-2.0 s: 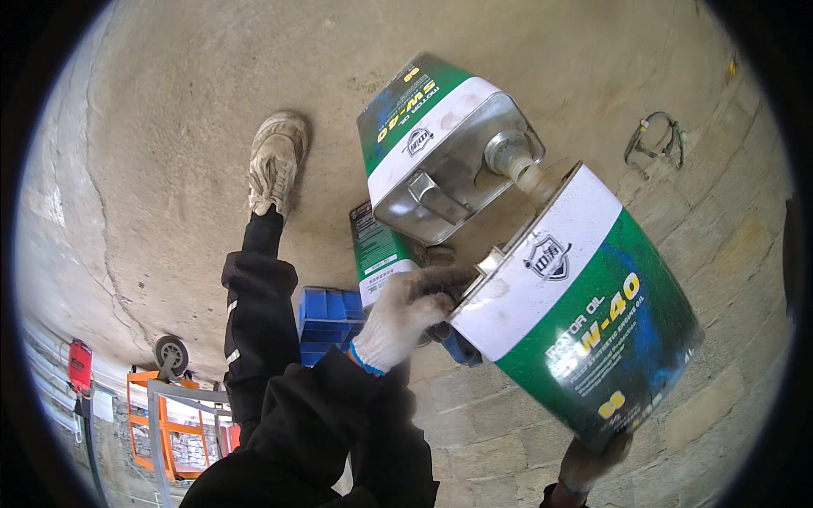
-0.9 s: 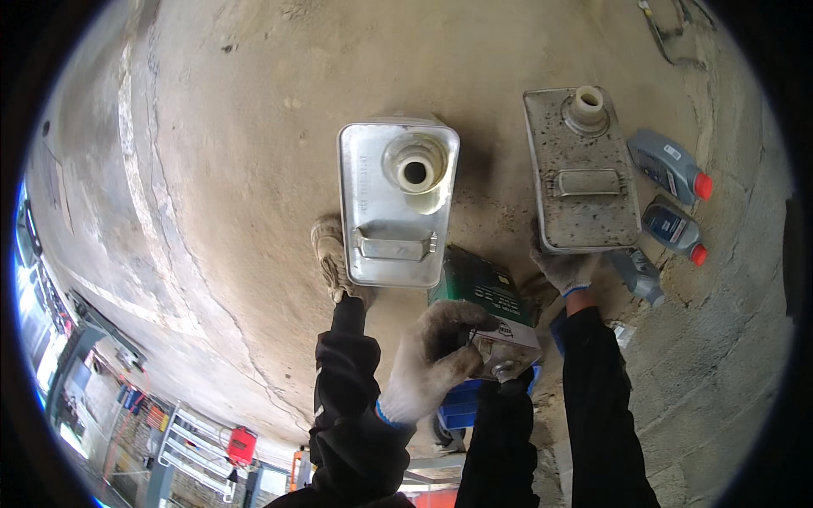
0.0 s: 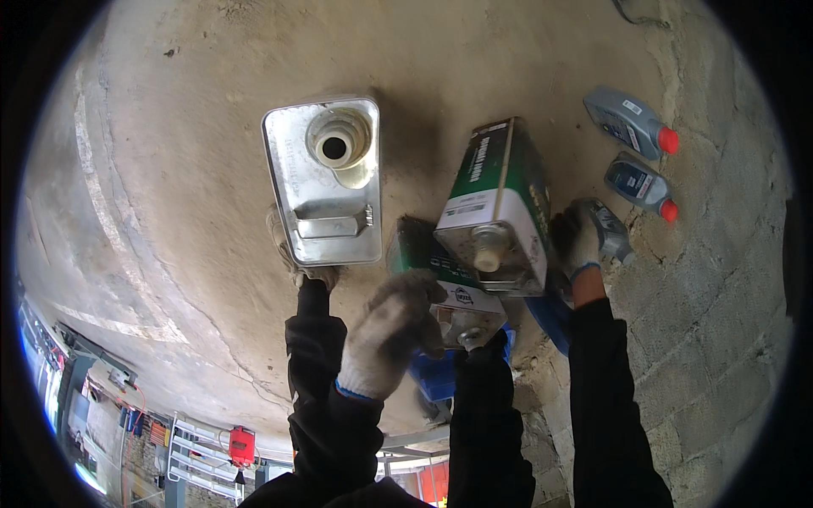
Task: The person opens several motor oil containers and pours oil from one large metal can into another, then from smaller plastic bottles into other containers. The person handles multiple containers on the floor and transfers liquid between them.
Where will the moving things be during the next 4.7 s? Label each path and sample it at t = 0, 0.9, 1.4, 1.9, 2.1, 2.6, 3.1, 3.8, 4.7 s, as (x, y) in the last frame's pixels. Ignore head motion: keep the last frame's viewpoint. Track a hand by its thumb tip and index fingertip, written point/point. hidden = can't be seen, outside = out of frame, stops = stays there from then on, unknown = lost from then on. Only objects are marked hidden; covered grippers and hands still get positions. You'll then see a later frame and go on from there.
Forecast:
black oil can cap: hidden (441, 256) (421, 376) (456, 346) (465, 353) (291, 193) (279, 154) (262, 155) (289, 144)
left hand: (396, 297)/(431, 284) (327, 286)/(387, 282) (404, 339)/(427, 299) (424, 375)/(435, 354) (432, 378)/(439, 360) (297, 217)/(262, 156) (297, 160)/(270, 137) (279, 164)/(263, 125) (290, 190)/(338, 119)
right hand: (582, 204)/(566, 205) (458, 291)/(446, 228) (418, 371)/(426, 342) (444, 343)/(449, 340) (440, 348)/(443, 343) (413, 330)/(410, 329) (406, 329)/(400, 335) (424, 326)/(420, 330) (428, 326)/(424, 327)

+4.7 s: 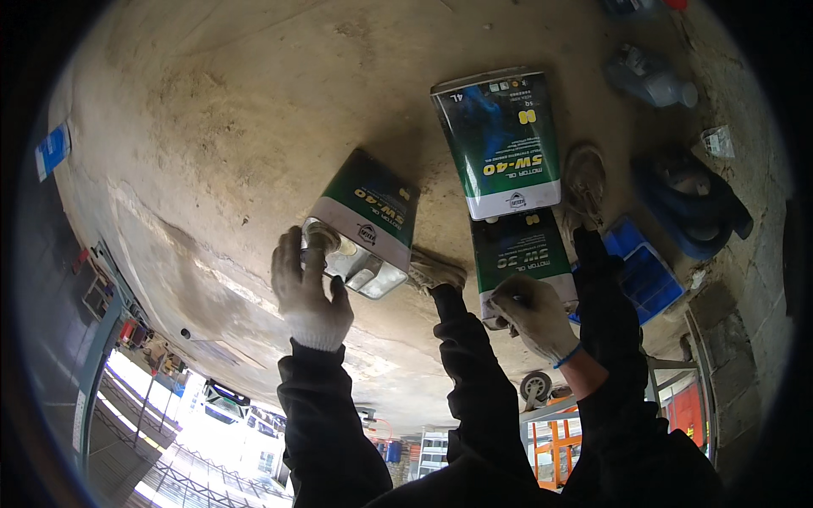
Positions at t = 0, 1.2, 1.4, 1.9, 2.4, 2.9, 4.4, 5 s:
clean green 5W-40 metal oil can: (363, 222) (363, 222) (363, 222) (356, 220) (288, 166) hidden hidden hidden
dirty green 5W-40 metal oil can: (498, 144) (498, 144) (498, 144) (498, 144) (498, 144) (498, 144) (484, 97) (463, 34)
left hand: (333, 271)/(310, 235) (327, 267)/(320, 248) (328, 278)/(324, 260) (357, 281)/(344, 271) (237, 184)/(201, 193) unknown
right hand: (493, 299)/(492, 300) (496, 296)/(495, 295) (494, 296)/(493, 295) (476, 294)/(475, 293) (479, 272)/(477, 274) (497, 247)/(485, 259) (574, 97)/(564, 99) (583, 6)/(582, 5)

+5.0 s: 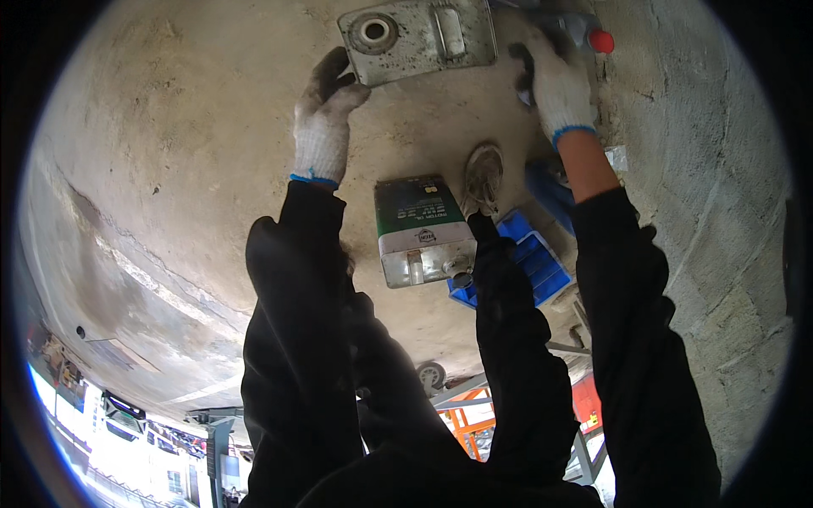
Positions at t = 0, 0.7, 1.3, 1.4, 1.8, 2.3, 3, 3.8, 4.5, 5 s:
dirty green 5W-40 metal oil can: (417, 38) (411, 46) (418, 41) (418, 41) (418, 41) (418, 41) (418, 41) (414, 36) (358, 75) (298, 71)
green 5W-30 metal oil can: (422, 232) (422, 232) (422, 232) (422, 232) (422, 232) (422, 232) (422, 232) (426, 219) (426, 222) (237, 191)
black oil can cap: hidden hidden (331, 61) (325, 73) (319, 85) (341, 59) (343, 50) (163, 110) stops
left hand: (357, 85)/(341, 54) (404, 278)/(401, 263) (345, 267)/(353, 253) (349, 267)/(357, 253) (318, 284)/(317, 273) (336, 276)/(336, 260) (331, 276)/(338, 261) (460, 274)/(424, 228) (431, 260)/(437, 226) (241, 219)/(184, 220)
right hand: (524, 37)/(522, 36) (460, 24)/(451, 8) outside outside (434, 16)/outside outside (423, 27)/outside (484, 67)/outside (386, 134)/(412, 42) (305, 134)/(349, 39)

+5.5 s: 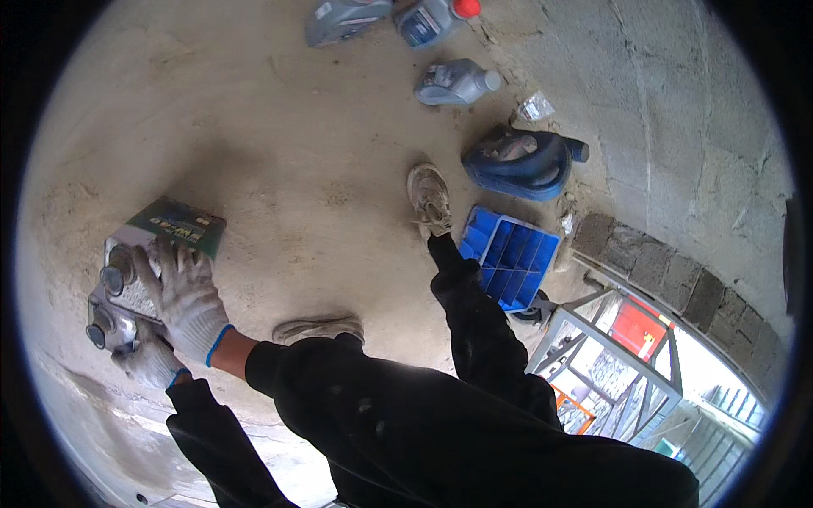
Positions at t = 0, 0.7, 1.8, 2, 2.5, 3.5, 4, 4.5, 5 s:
green 5W-30 metal oil can: (112, 320) (133, 335) stops
gray plastic oil bottle: (346, 18) (346, 18) (346, 18) (346, 18) (383, 11) (384, 174) (345, 156) (283, 163) (294, 179)
gray Bosch oil bottle with blue label: (428, 20) (428, 20) (356, 107) (345, 108) stops
red bottle cap: outside outside outside outside outside (425, 151) (383, 129) (400, 174) (395, 170)
red bottle cap: (466, 6) (466, 6) (373, 109) (364, 98) stops
left hand: (139, 312)/(118, 345) (298, 255)/(257, 247) (373, 136)/(327, 82) (343, 137)/(290, 98) (323, 124)/(291, 109) (407, 209)/(351, 103) (371, 176)/(311, 106) (309, 173)/(248, 153) (326, 183)/(259, 179)
right hand: (161, 304)/(146, 246) (442, 104)/(466, 80) (378, 123)/(371, 89) (340, 75)/(346, 36) outside (412, 167)/(403, 141) (377, 150)/(373, 110) (407, 187)/(388, 169) (396, 177)/(389, 152)

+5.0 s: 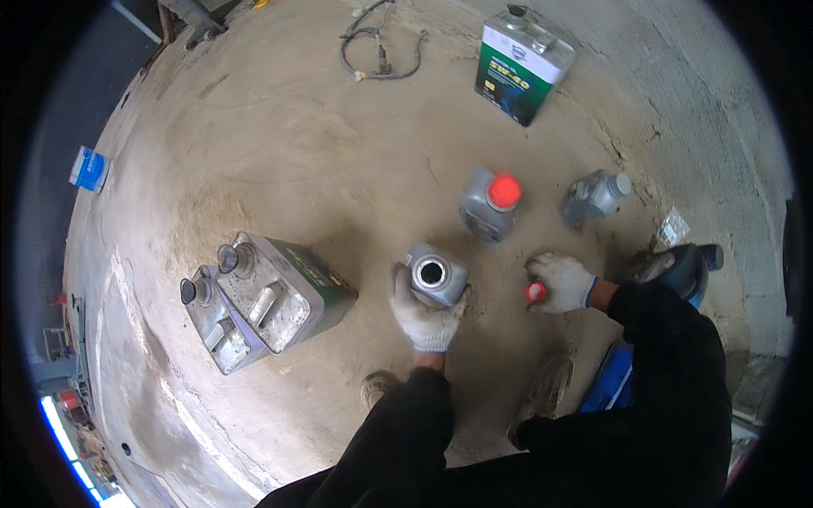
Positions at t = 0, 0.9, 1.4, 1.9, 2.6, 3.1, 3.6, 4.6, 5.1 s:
gray Bosch oil bottle with blue label: (488, 206) (539, 219) (534, 276) (539, 280) (515, 255) (529, 242) (533, 226) (544, 207) (546, 206)
red bottle cap: (504, 190) (558, 199) (548, 255) (594, 229) (550, 247) hidden hidden hidden hidden
left hand: (464, 288)/(401, 265) (572, 242)/(514, 201) (556, 289)/(527, 229) (539, 303)/(530, 248) (539, 270)/(482, 238) (546, 251)/(486, 239) (533, 239)/(491, 233) (524, 230)/(502, 222) (521, 229)/(501, 220)
right hand: (535, 300)/(531, 273) (532, 208)/(569, 186) (548, 282)/(530, 246) (588, 243)/(571, 230) (543, 261)/(537, 212) (578, 231)/(556, 227) (583, 196)/(571, 197) (608, 167)/(594, 167) (610, 158)/(598, 159)

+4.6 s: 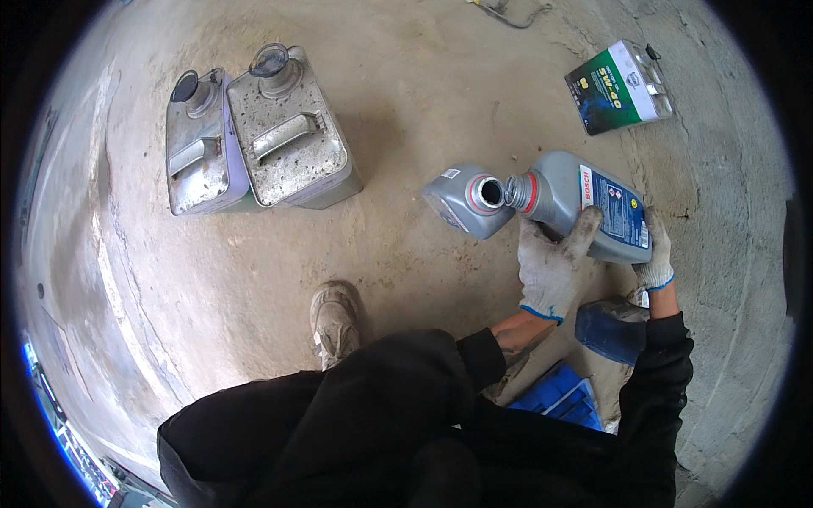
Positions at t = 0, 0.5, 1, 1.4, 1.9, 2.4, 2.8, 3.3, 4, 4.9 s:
gray plastic oil bottle: (467, 201) (467, 201) (467, 201) (467, 201) (467, 201) (467, 201) (467, 201) (466, 195) (464, 187) (565, 259)
gray Bosch oil bottle with blue label: (584, 207) (587, 207) (591, 203) (579, 203) (569, 206) (581, 187) (541, 95) (510, 41) (396, 46) (423, 86)
left hand: (589, 212)/(564, 193) (589, 209)/(564, 192) (590, 208)/(562, 186) (590, 213)/(549, 189) (589, 234)/(541, 199) (612, 228)/(554, 188) (587, 139)/(518, 106) (583, 82)/(503, 37) (425, 66)/(355, 48) (459, 123)/(383, 84)
right hand: (647, 212)/(632, 204) (653, 206)/(639, 200) (658, 203)/(643, 197) (639, 204)/(622, 204) (617, 208)/(599, 203) (623, 196)/(599, 187) (613, 114)/(582, 102) (595, 92)/(561, 78) (459, 222)/(490, 167) (589, 290)/(574, 223)

